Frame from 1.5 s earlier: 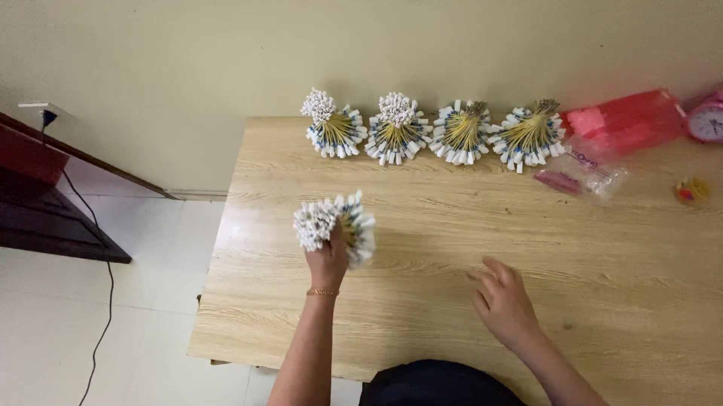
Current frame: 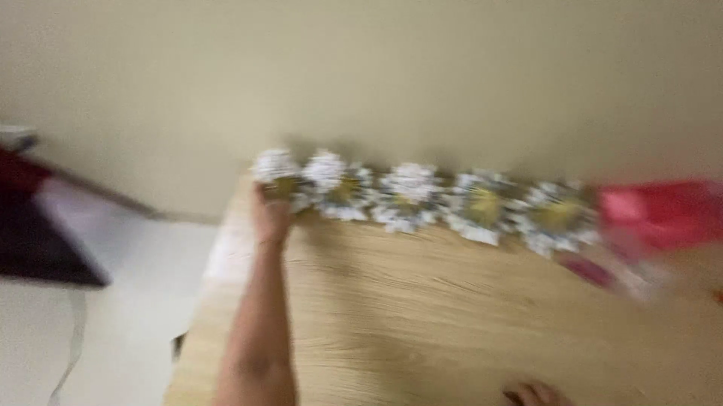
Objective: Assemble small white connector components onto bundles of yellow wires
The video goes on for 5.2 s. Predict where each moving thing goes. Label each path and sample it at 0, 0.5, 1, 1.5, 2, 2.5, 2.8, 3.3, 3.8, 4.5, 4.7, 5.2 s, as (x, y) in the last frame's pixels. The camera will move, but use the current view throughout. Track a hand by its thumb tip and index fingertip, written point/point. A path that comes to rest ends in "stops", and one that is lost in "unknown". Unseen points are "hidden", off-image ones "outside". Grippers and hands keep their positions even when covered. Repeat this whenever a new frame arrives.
yellow wire bundle with bare metal tips: (480, 206) (480, 206) (480, 206) (480, 206) (480, 206) (471, 206) (470, 291) (486, 387) outside (411, 393) (409, 379) outside
small white connector: hidden hidden hidden hidden hidden hidden hidden (486, 281) (486, 281) (461, 242) (455, 255) (438, 292)
left hand: (286, 196)/(271, 184) (321, 292)/(304, 286) outside/(397, 368) outside/(400, 369) outside/(404, 372) (393, 391)/(402, 369) (428, 401)/(400, 345) outside/(493, 376) outside/(498, 387) (412, 383)/(418, 375) (413, 364)/(423, 358) (434, 396)/(440, 385)

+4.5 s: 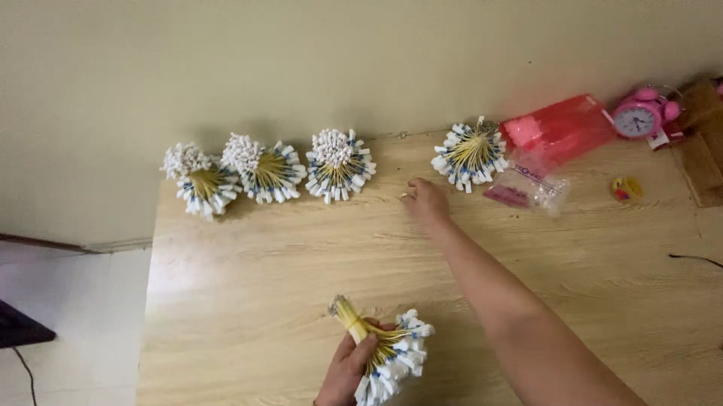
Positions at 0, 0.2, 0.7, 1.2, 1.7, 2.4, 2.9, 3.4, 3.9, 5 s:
yellow wire bundle with bare metal tips: (380, 344) (376, 333) (394, 353) (400, 337) (415, 335) (397, 312) (402, 318) (370, 305) (423, 365) (394, 352)
small white connector: (403, 196) (396, 211) (379, 243) (361, 278) stops
left hand: (374, 334)/(380, 325) (372, 317)/(382, 309) (390, 338)/(395, 328) (402, 330)/(402, 314) (428, 330)/(421, 319) (406, 315)/(397, 304) (400, 319)/(401, 313) (402, 326)/(393, 306) (433, 359)/(431, 360) (397, 334)/(397, 325)
right hand: (401, 195)/(409, 184) (400, 196)/(405, 195) (359, 279)/(358, 276) (376, 329)/(378, 323) (407, 320)/(412, 315) (417, 339)/(426, 334) (432, 281)/(429, 291) (400, 296)/(391, 291) (417, 270)/(420, 283) (649, 232)/(640, 222)

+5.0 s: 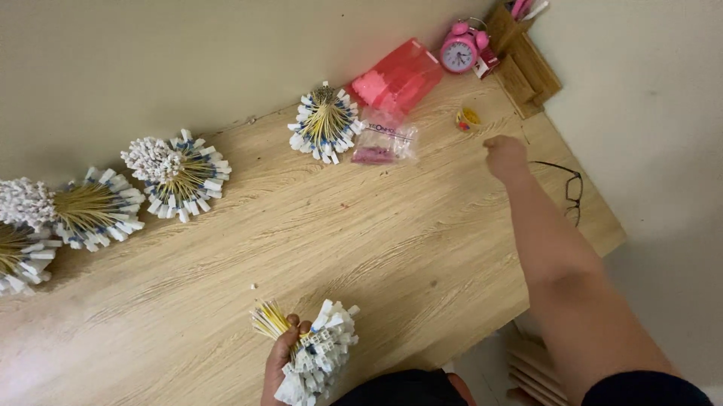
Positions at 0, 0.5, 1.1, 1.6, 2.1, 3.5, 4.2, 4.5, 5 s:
yellow wire bundle with bare metal tips: (307, 344) (312, 336) (313, 290) (298, 318) (307, 293) (276, 257) (272, 265) stops
left hand: (296, 330)/(296, 321) (299, 316)/(300, 307) (312, 276)/(329, 272) (285, 304)/(303, 292) (292, 284)/(304, 277) (284, 262)/(297, 264) (315, 364)/(315, 348) (263, 363)/(261, 358) (235, 352)/(232, 348)
right hand: (492, 151)/(484, 144) (446, 177)/(441, 167) (314, 340)/(311, 298) (262, 268)/(259, 263) (265, 246)/(262, 240) (302, 230)/(305, 228) (312, 362)/(316, 357) (296, 321)/(293, 313) (279, 313)/(287, 300)

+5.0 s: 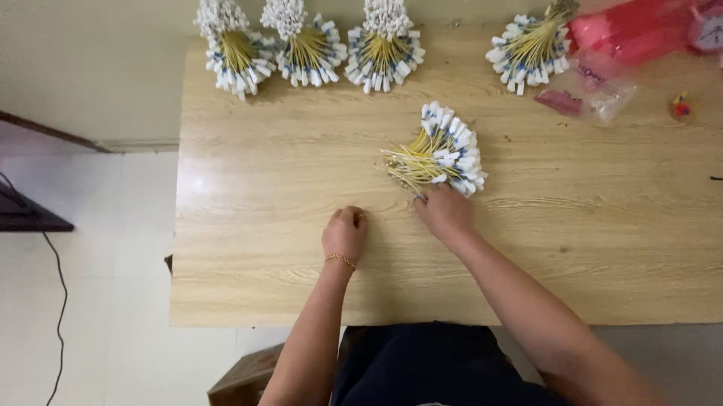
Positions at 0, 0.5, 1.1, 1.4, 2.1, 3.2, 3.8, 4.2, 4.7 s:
single yellow wire with white plug: hidden (435, 211) (450, 226) (424, 220) (421, 218) (415, 214) (415, 211) (416, 214) (423, 215)
left hand: (362, 217)/(359, 214) (427, 216)/(426, 195) (403, 228)/(406, 233) (412, 221)/(413, 227) (412, 219)/(412, 218) (406, 212)/(407, 212) (405, 213)/(408, 214) (403, 210)/(407, 214) (399, 213)/(406, 221)
right hand: (416, 201)/(425, 195) (438, 221)/(434, 212) (489, 217)/(481, 218) (424, 222)/(421, 225) (427, 221)/(425, 220) (419, 214)/(420, 221) (420, 211)/(421, 216) (421, 213)/(422, 222) (414, 212)/(414, 213)

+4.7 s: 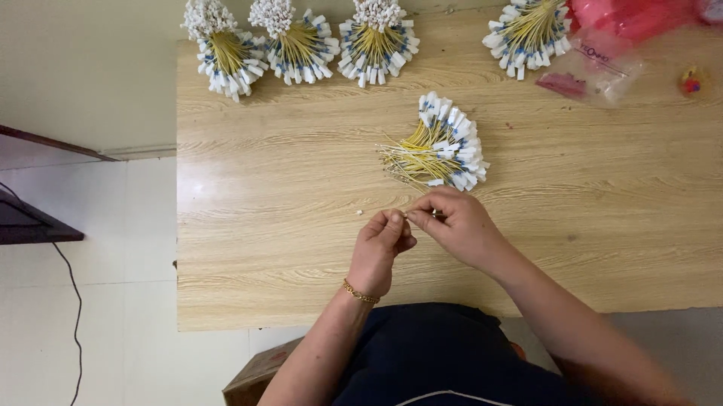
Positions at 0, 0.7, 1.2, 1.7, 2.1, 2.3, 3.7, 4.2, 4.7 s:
small white connector: (359, 211) (359, 211) (359, 211) (378, 216) (395, 220) (398, 222) (402, 225) stops
left hand: (396, 213)/(404, 221) (392, 221)/(400, 229) (356, 223)/(354, 215) (363, 209)/(362, 206) (390, 222)/(394, 214) (394, 224)/(397, 218) (395, 225)/(401, 220) (397, 221)/(401, 211) (398, 225)/(403, 220)
right hand: (410, 213)/(411, 213) (404, 223)/(406, 224) (411, 230)/(416, 237) (417, 214)/(419, 217) (410, 222)/(415, 227) (411, 223)/(418, 229) (412, 225)/(415, 228) (413, 219)/(418, 227) (411, 224)/(419, 230)

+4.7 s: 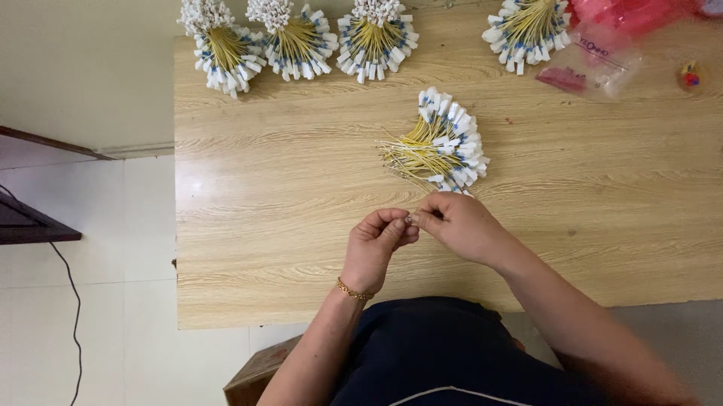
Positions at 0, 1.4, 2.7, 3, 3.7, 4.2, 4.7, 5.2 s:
red plastic bag of connectors: (633, 15) (633, 15) (633, 15) (633, 15) outside (415, 146) (384, 208) (382, 186)
single yellow wire with white plug: (421, 218) (417, 220) (391, 234) stops
small white connector: (408, 219) hidden hidden hidden hidden hidden (350, 241) (350, 241)
left hand: (400, 221)/(405, 215) (395, 216)/(402, 219) (343, 229)/(346, 238) (339, 233)/(337, 230) (354, 242)/(354, 244) (381, 192)/(346, 152) (382, 201)/(395, 192) (369, 191)/(389, 185)
right hand: (414, 219)/(422, 225) (409, 217)/(414, 221) (422, 223)/(419, 223) (523, 139)/(524, 131) outside (456, 137)/(452, 127) (372, 181)/(372, 160) (387, 193)/(398, 175)

